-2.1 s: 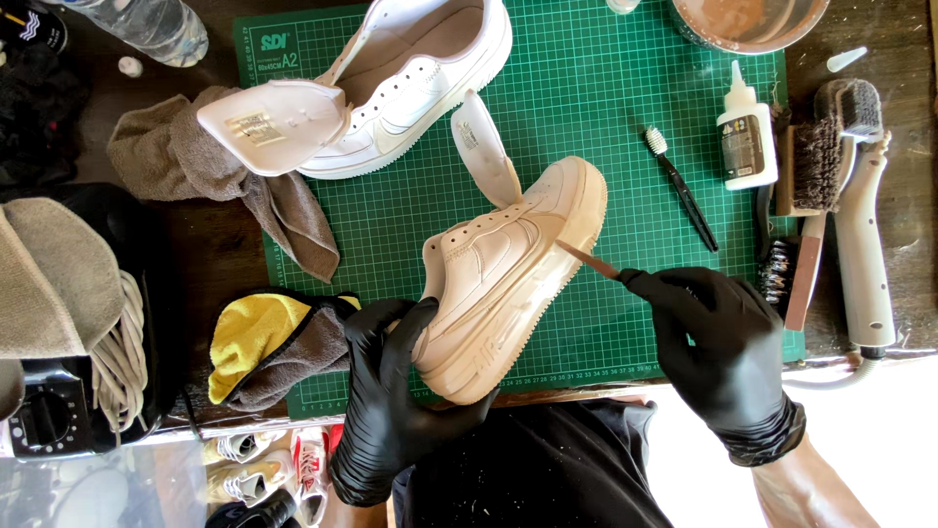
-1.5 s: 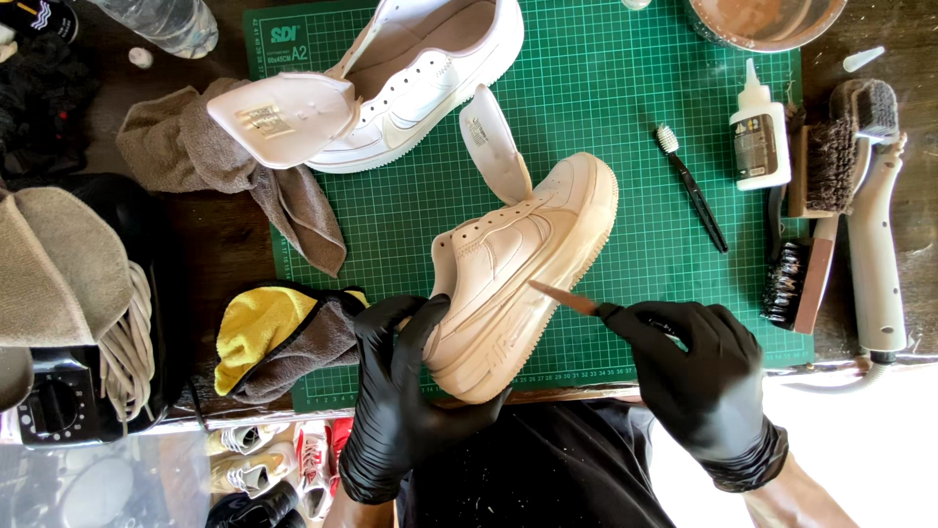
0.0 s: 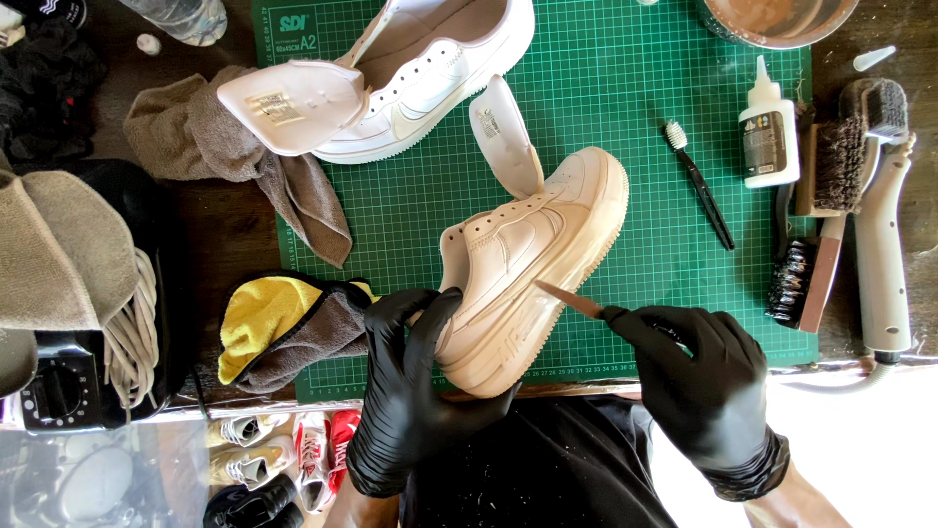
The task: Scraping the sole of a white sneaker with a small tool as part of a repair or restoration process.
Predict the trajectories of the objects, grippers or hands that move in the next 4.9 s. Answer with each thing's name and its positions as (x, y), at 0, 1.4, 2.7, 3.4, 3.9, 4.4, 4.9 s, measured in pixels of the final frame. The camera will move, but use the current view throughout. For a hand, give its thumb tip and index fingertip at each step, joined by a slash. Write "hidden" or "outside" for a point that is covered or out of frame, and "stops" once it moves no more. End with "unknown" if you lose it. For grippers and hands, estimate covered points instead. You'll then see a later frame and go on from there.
small scraping knife: (596, 309) (589, 345) (594, 341) (590, 345) (593, 345) (590, 348) (594, 362)
left hand: (501, 376)/(451, 295) (520, 376)/(456, 303) (523, 380)/(466, 303) (520, 375)/(466, 301) (527, 378)/(469, 303) (517, 387)/(461, 299) (533, 383)/(466, 299)
right hand: (646, 333)/(611, 311) (631, 367)/(606, 359) (651, 368)/(611, 345) (652, 368)/(608, 351) (654, 367)/(612, 345) (625, 367)/(609, 350) (640, 378)/(615, 361)

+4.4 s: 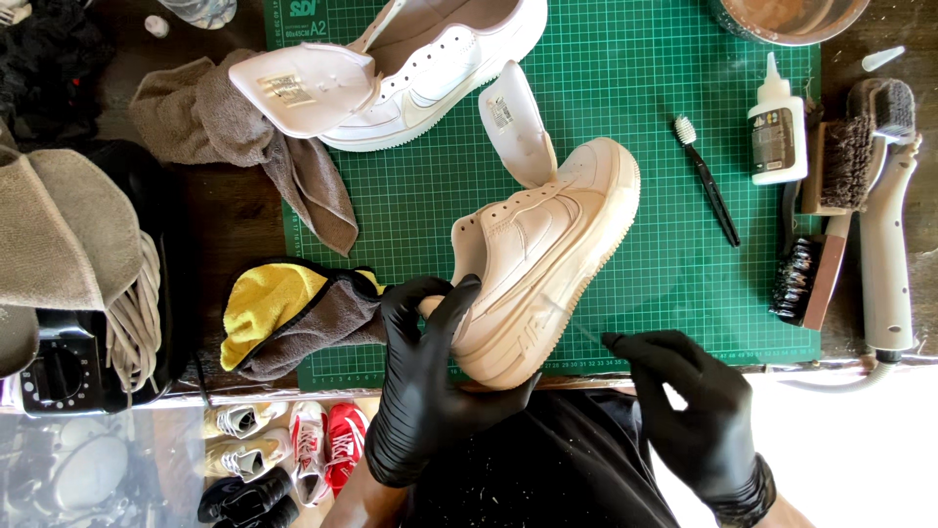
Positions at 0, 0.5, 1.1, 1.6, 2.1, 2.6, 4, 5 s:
small scraping knife: (596, 339) (601, 352) (605, 358) (614, 347) (618, 339) (607, 356) (615, 324) (619, 354)
left hand: (524, 376)/(471, 285) (541, 372)/(477, 284) (548, 375)/(476, 286) (545, 376)/(477, 286) (545, 377)/(478, 289) (546, 381)/(480, 291) (536, 381)/(466, 286) (544, 395)/(484, 295)
right hand: (631, 357)/(616, 340) (647, 368)/(622, 351) (662, 373)/(624, 357) (678, 370)/(635, 351) (681, 366)/(639, 339) (670, 380)/(626, 359) (663, 348)/(632, 335) (681, 375)/(638, 357)

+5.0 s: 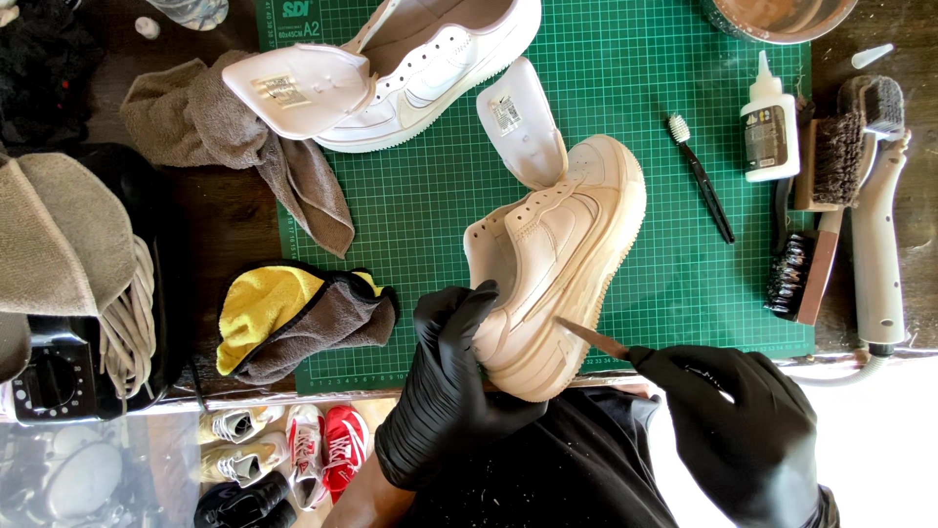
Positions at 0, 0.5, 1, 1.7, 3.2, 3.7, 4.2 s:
small scraping knife: (619, 349) (622, 345) (626, 346) (620, 369) (628, 358) (628, 353) (620, 365)
right hand: (680, 369)/(638, 352) (692, 374)/(645, 350) (685, 369)/(650, 351) (667, 391)/(648, 376) (689, 379)/(648, 360) (689, 376)/(649, 355) (684, 385)/(645, 370)

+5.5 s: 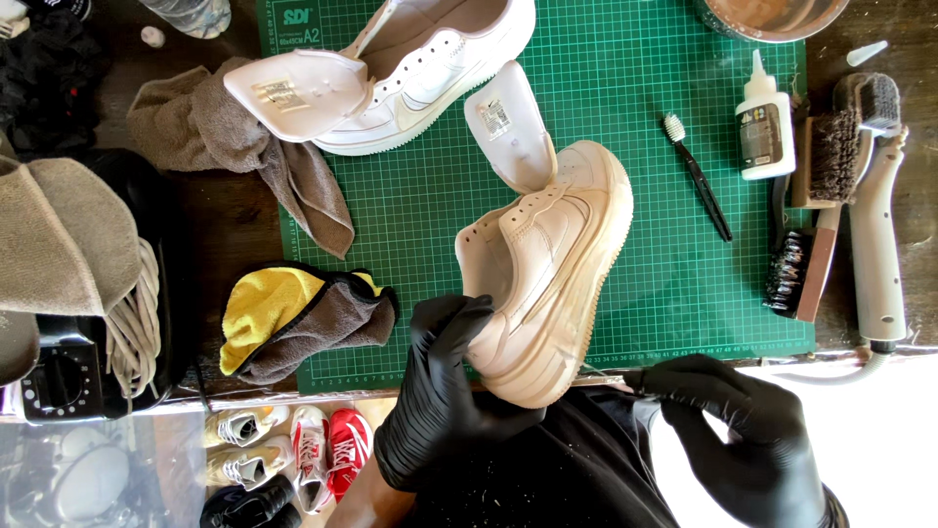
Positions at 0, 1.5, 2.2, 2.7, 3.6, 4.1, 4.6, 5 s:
right hand: (664, 397)/(645, 381) (675, 390)/(633, 384) (688, 382)/(637, 366) (682, 389)/(634, 373) (671, 383)/(639, 374) (661, 403)/(634, 386) (688, 387)/(643, 376) (681, 386)/(637, 376)

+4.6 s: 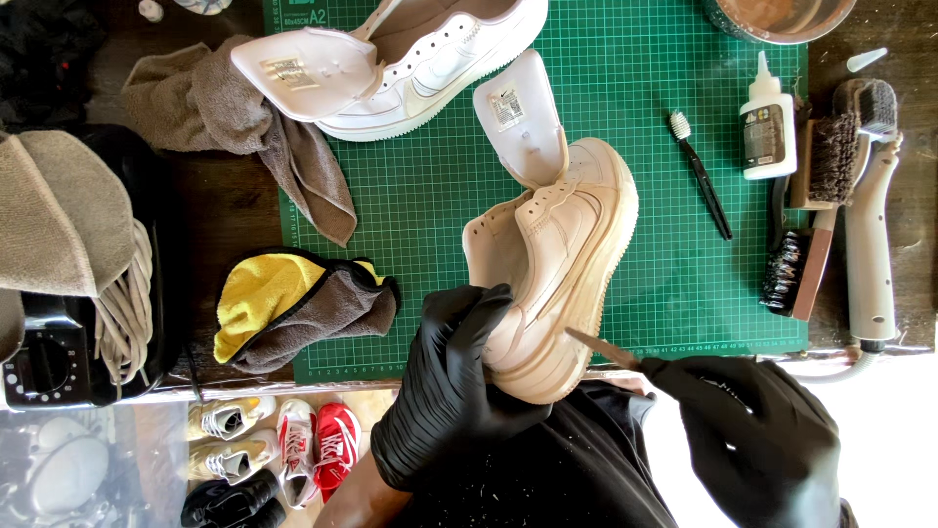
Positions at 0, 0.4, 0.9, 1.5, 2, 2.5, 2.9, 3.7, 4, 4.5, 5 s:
white sneaker with yellowed sole: (551, 270) (552, 270) (550, 271) (548, 271) (548, 271) (553, 274) (553, 272) (552, 273) (529, 267) (512, 254) (512, 250)
small scraping knife: (629, 361) (625, 360) (616, 370) (621, 365) (621, 371) (620, 382) (620, 380) (616, 385) (638, 323) (642, 235) (625, 261)
left hand: (550, 376)/(498, 294) (549, 374)/(496, 295) (546, 368)/(496, 294) (550, 376)/(494, 295) (546, 383)/(493, 290) (554, 375)/(505, 296) (554, 371)/(504, 297) (550, 370)/(506, 299) (507, 391)/(449, 284) (480, 359)/(412, 269) (494, 353)/(418, 264)
right hand: (697, 380)/(654, 368) (690, 378)/(647, 368) (677, 391)/(636, 378) (681, 384)/(643, 375) (674, 384)/(646, 375) (679, 399)/(643, 386) (683, 399)/(646, 381) (682, 404)/(640, 387) (689, 339)/(658, 326) (677, 263)/(663, 246) (666, 282)/(646, 273)

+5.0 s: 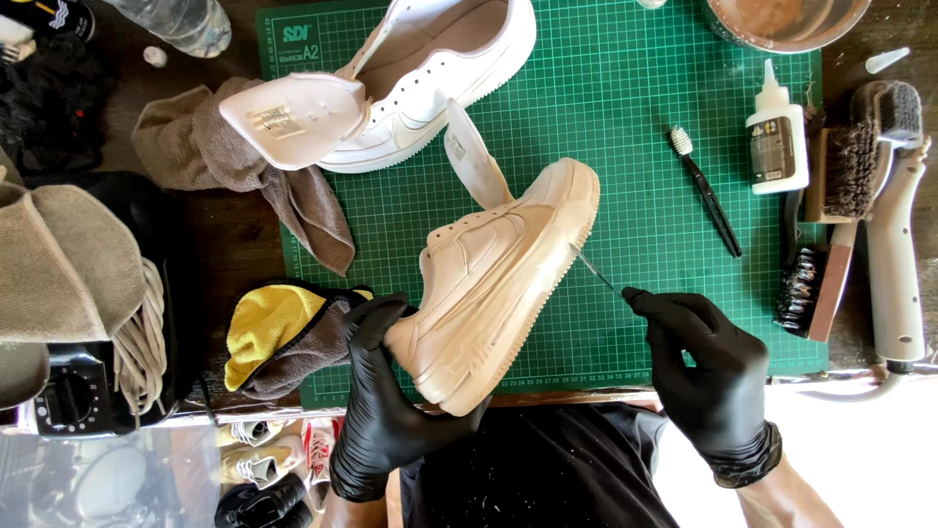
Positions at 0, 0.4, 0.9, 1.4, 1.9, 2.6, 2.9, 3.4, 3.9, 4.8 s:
small scraping knife: (616, 290) (619, 292) (617, 317) (645, 238) (637, 261) (614, 291) (635, 249) (641, 242) (629, 247) (604, 292)
left hand: (481, 388)/(399, 306) (484, 399)/(410, 313) (484, 397)/(398, 304) (464, 396)/(401, 308) (461, 398)/(397, 304) (465, 397)/(398, 302) (469, 400)/(400, 307) (466, 402)/(398, 300) (464, 400)/(398, 301) (468, 394)/(396, 298)
right hand: (658, 313)/(636, 304) (663, 318)/(637, 313) (664, 346)/(636, 331) (684, 258)/(669, 245) (687, 285)/(657, 272) (667, 311)/(631, 300) (678, 273)/(656, 261) (686, 260)/(658, 247) (671, 262)/(646, 257) (658, 308)/(627, 295)

